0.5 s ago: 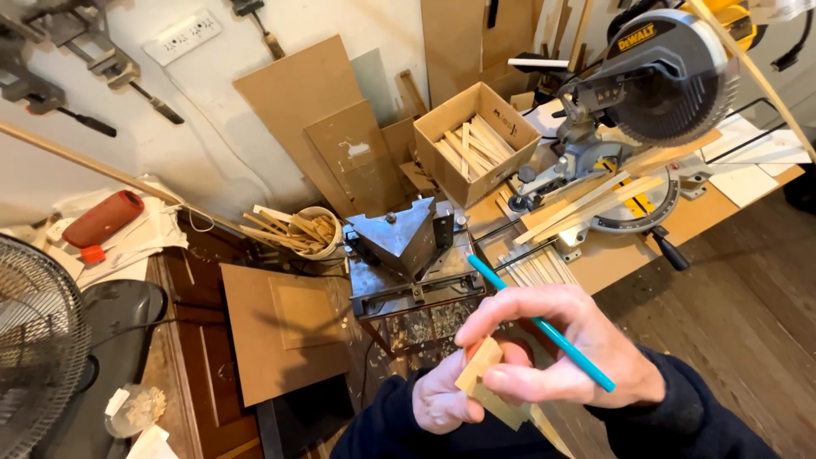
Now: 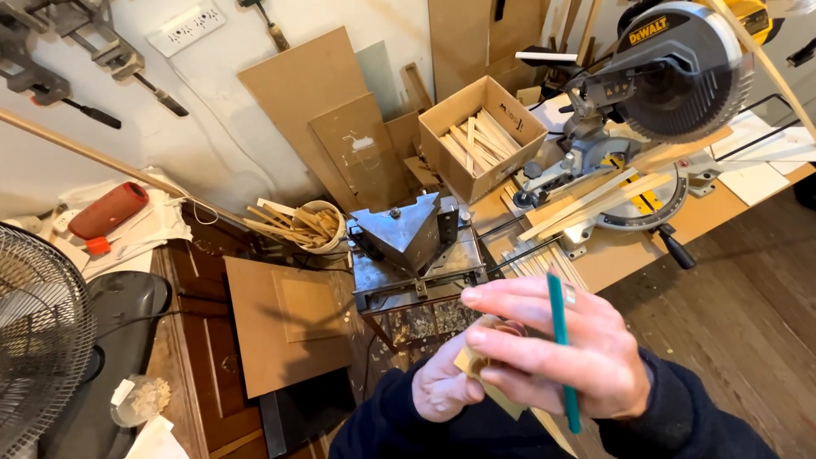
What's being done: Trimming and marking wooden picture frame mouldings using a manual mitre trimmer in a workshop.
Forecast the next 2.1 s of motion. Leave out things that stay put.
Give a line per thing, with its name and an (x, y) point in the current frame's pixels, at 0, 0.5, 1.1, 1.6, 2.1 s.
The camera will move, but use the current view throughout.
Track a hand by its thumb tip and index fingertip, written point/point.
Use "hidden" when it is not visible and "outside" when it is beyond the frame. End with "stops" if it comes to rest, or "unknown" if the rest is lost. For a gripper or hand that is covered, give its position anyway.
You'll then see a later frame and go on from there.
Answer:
teal pencil: (564, 352) (563, 334) (600, 319) (529, 359) (520, 352)
short wooden moulding piece: (491, 376) (484, 352) (453, 305) (423, 293) (407, 298)
long wooden moulding strip: (552, 430) (565, 428) (544, 375) (651, 432) (591, 378)
left hand: (472, 392)/(507, 342) (469, 373)/(501, 320) (430, 322)/(459, 291) (374, 259)/(393, 239) (347, 271)/(367, 248)
right hand: (486, 370)/(477, 328) (496, 337)/(487, 311) (522, 352)/(531, 304) (474, 349)/(490, 321) (469, 354)/(480, 318)

